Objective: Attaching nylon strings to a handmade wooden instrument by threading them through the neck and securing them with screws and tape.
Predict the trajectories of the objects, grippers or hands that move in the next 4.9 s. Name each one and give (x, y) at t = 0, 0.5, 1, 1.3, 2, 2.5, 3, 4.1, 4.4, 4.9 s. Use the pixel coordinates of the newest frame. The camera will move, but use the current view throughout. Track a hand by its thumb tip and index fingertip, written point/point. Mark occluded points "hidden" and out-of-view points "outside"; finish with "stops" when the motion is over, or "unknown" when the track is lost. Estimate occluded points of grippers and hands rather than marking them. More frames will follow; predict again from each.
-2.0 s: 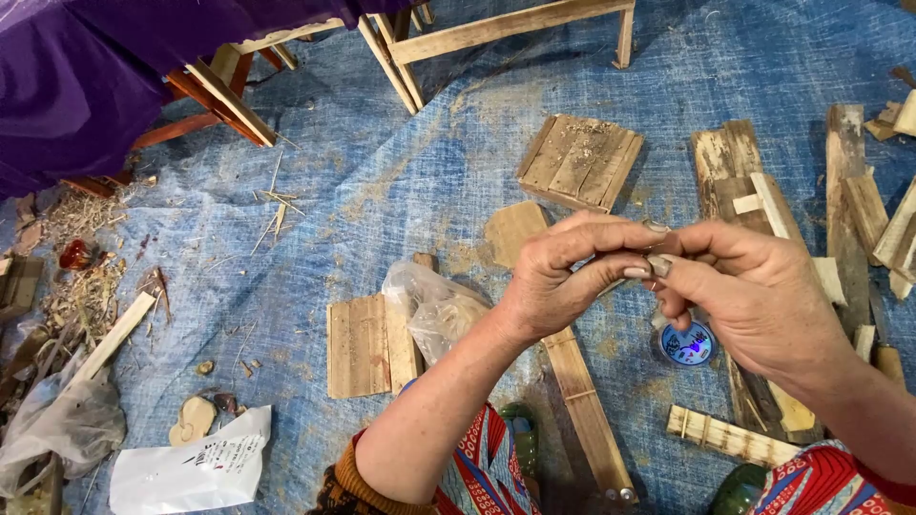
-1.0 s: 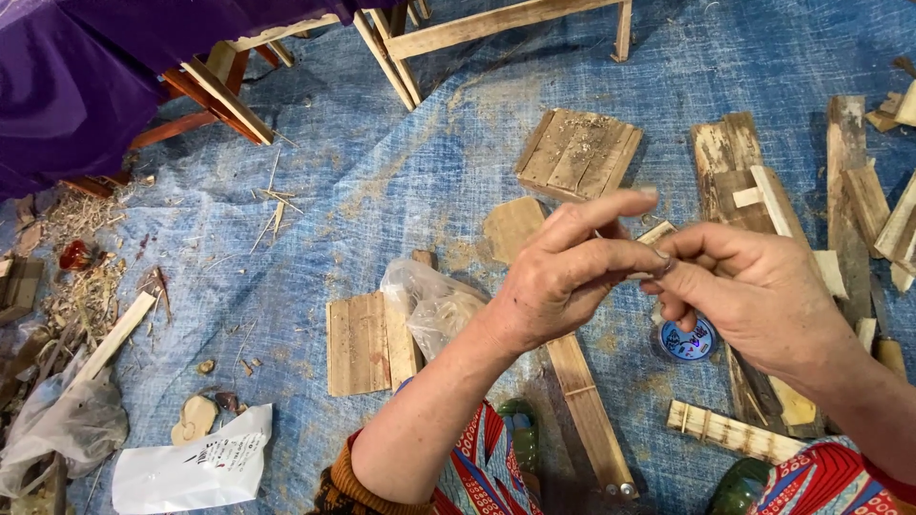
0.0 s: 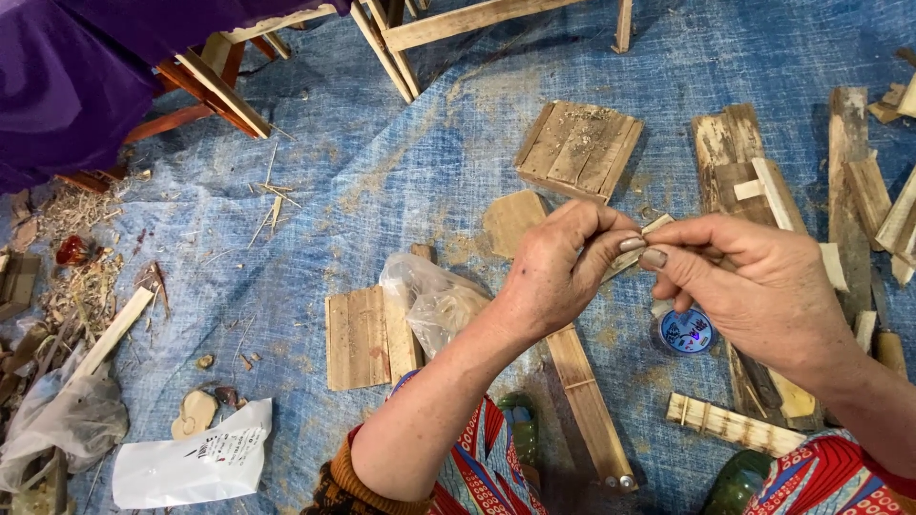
thin clear nylon string: (644, 245) (642, 243) (648, 250) (644, 248) (649, 233) (658, 240) (652, 259) (659, 279) stops
left hand: (627, 239)/(626, 237) (629, 233)/(629, 235) (641, 239)/(642, 239) (638, 235)/(640, 234) (630, 235)/(635, 225) (638, 246)/(645, 247) (636, 263)/(645, 244) (646, 281)/(657, 270) (646, 286)/(657, 275) (653, 290)/(660, 279)
right hand: (661, 270)/(649, 246) (658, 269)/(651, 243) (654, 270)/(645, 258) (649, 270)/(643, 253) (667, 253)/(655, 242) (678, 250)/(661, 237) (676, 271)/(661, 261) (677, 283)/(671, 286) stops

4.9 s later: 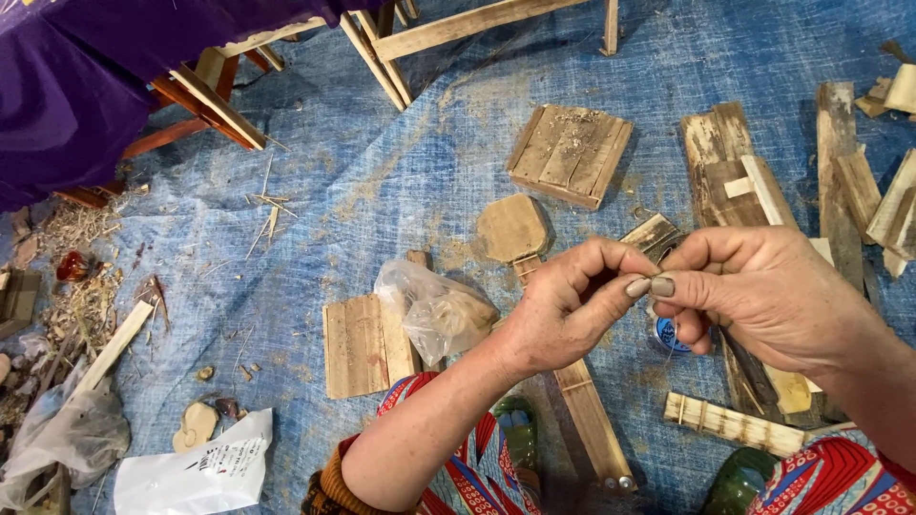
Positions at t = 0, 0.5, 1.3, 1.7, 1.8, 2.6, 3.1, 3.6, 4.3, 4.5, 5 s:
thin clear nylon string: (651, 282) (651, 276) (648, 270) (646, 272) (645, 272) (652, 287) (659, 307) (646, 291) (657, 283) (654, 279) (647, 273)
left hand: (640, 289)/(645, 278) (638, 282)/(648, 270) (632, 275)/(644, 266) (631, 277)/(643, 268) (630, 275)/(643, 268) (635, 288)/(643, 272) (642, 307)/(644, 289) (625, 281)/(630, 270) (631, 287)/(631, 277) (626, 286)/(627, 275) (620, 288)/(622, 272)
right hand: (669, 282)/(663, 288) (668, 274)/(664, 279) (663, 268)/(660, 273) (662, 269)/(659, 274) (664, 270)/(657, 274) (675, 277)/(664, 279) (674, 295)/(668, 297) (675, 290)/(652, 282) (684, 274)/(662, 269) stops

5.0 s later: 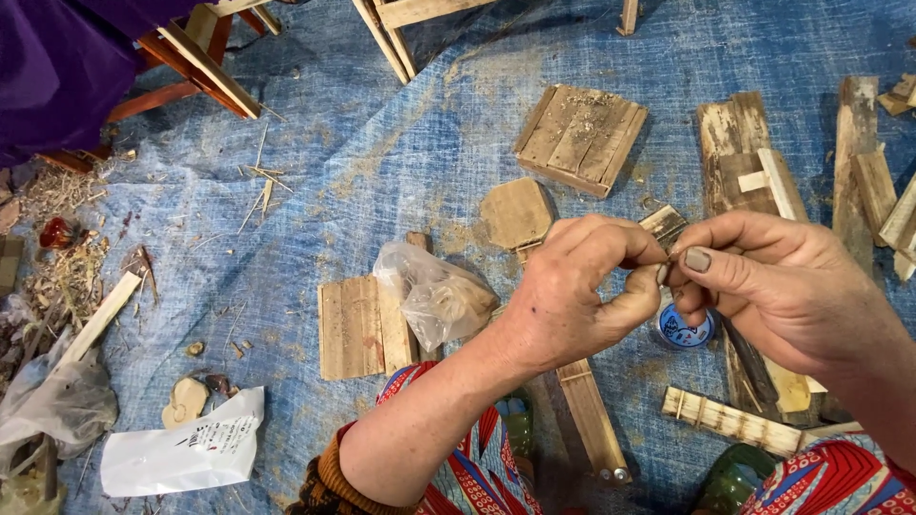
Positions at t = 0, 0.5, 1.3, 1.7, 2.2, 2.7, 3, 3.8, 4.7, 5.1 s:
thin clear nylon string: (671, 265) (667, 260) (686, 257) (687, 258) (682, 259) (659, 245) (670, 255) (665, 257) (678, 255) (671, 258)
left hand: (644, 279)/(649, 262) (640, 274)/(641, 259) (665, 271)/(668, 249) (661, 268)/(668, 248) (662, 268)/(663, 254) (639, 259)/(640, 257) (650, 270)/(655, 266) stops
right hand: (705, 261)/(685, 254) (701, 260)/(682, 249) (706, 255)/(689, 252) (707, 254)/(689, 253) (703, 260)/(685, 256) (711, 254)/(675, 240) (692, 264)/(669, 241) (686, 274)/(680, 242) (704, 263)/(682, 246) (694, 278)/(678, 252)

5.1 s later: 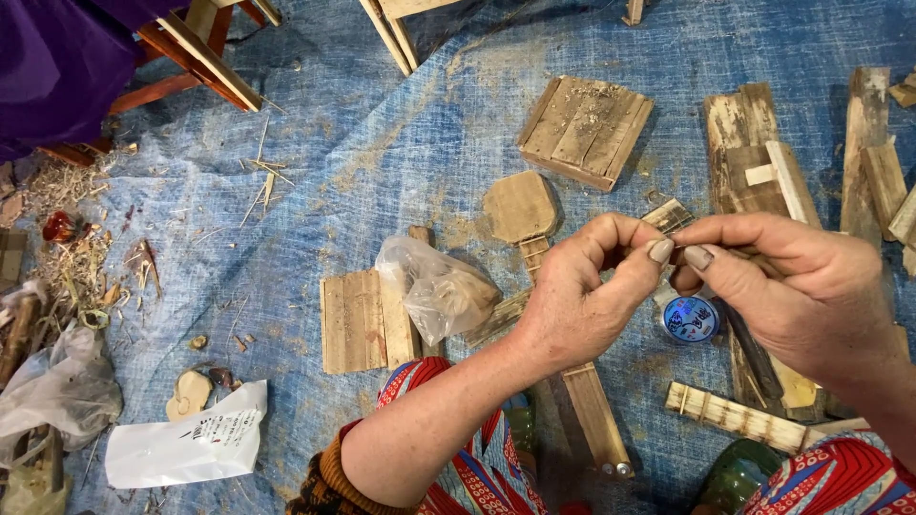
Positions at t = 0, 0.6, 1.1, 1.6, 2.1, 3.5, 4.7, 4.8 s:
thin clear nylon string: (678, 250) (684, 252) (692, 238) (669, 230) (657, 224) (654, 253) (561, 281) (559, 280)
left hand: (656, 260)/(661, 259) (666, 264)/(663, 262) (659, 253)/(663, 245) (618, 213)/(633, 215) (620, 196)/(630, 200) (643, 248)/(630, 254) (544, 288)/(545, 295) (547, 294)/(545, 298)
right hand: (702, 270)/(685, 245) (703, 268)/(687, 245) (727, 245)/(713, 232) (716, 256)/(699, 244) (691, 276)/(673, 256) (667, 269)/(659, 246) (577, 276)/(573, 271) (572, 268)/(570, 265)

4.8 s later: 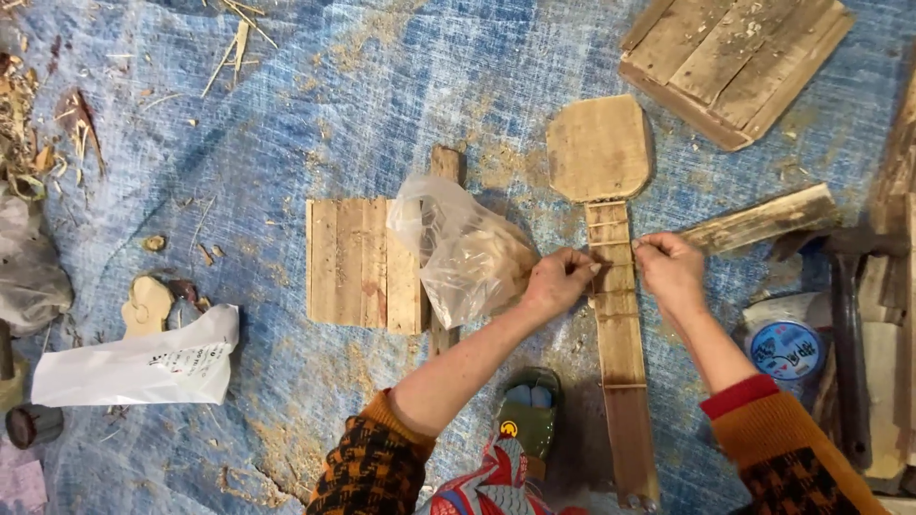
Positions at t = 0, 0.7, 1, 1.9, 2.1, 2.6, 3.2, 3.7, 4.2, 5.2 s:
handmade wooden guitar-shaped instrument: (615, 295) (615, 295) (615, 295) (615, 295) (615, 295) (615, 295) (615, 295) (615, 295) (612, 286) (550, 185)
thin clear nylon string: (617, 256) (620, 257) (623, 286) (637, 343) (641, 353) (649, 407) (642, 496) (632, 504) outside (694, 348)
left hand: (597, 271)/(592, 271) (591, 280)/(589, 283) (598, 289)/(597, 291) (616, 325)/(621, 321) (612, 341)/(617, 336) (599, 413)/(595, 402) (616, 452)/(602, 439) (615, 454)/(600, 439) (625, 415)/(608, 408) (602, 247)/(596, 244)
right hand: (639, 245)/(636, 240) (638, 228)/(644, 231) (641, 268)/(645, 271) (646, 370)/(642, 364) (651, 382)/(647, 376) (674, 451)/(665, 437) outside outside outside (719, 345)/(723, 342)

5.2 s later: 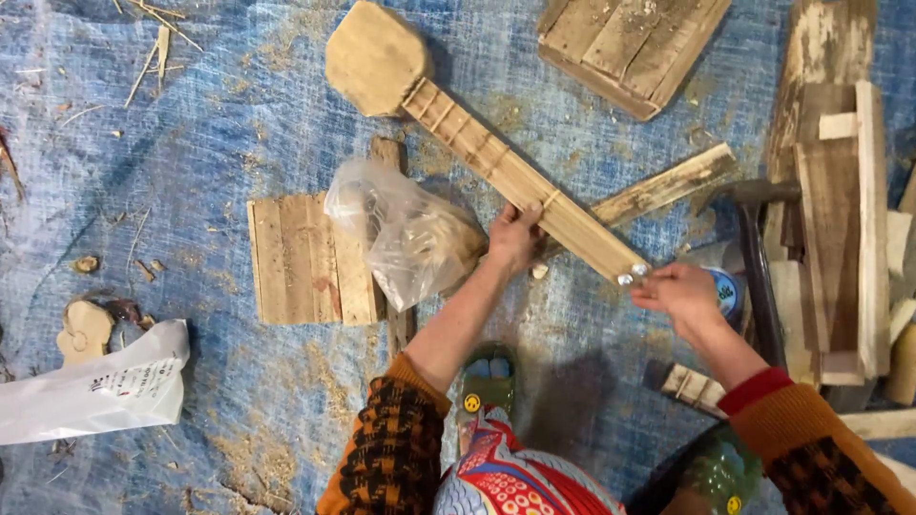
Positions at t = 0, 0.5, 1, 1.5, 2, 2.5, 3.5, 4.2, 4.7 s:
handmade wooden guitar-shaped instrument: (487, 154) (469, 128) (493, 133) (489, 129) (486, 133) (489, 133) (490, 134) (490, 131) (494, 138)
thin clear nylon string: (630, 285) (622, 240) (651, 234) (668, 233) (650, 180) (619, 189) (642, 187) (628, 198) (647, 217)
left hand: (538, 204)/(532, 203) (522, 165)/(516, 166) (544, 166)/(541, 166) (560, 168)/(525, 175) (606, 184)/(612, 181) (616, 200)/(615, 188) (607, 200)/(617, 185) (606, 203)/(615, 187) (623, 223)/(623, 224)
right hand: (650, 277)/(653, 275) (633, 234)/(634, 230) (658, 234)/(661, 229) (682, 233)/(675, 232) (673, 189)/(675, 197) (627, 178)/(640, 189) (668, 188)/(664, 191) (646, 214)/(647, 215) (665, 224)/(659, 224)

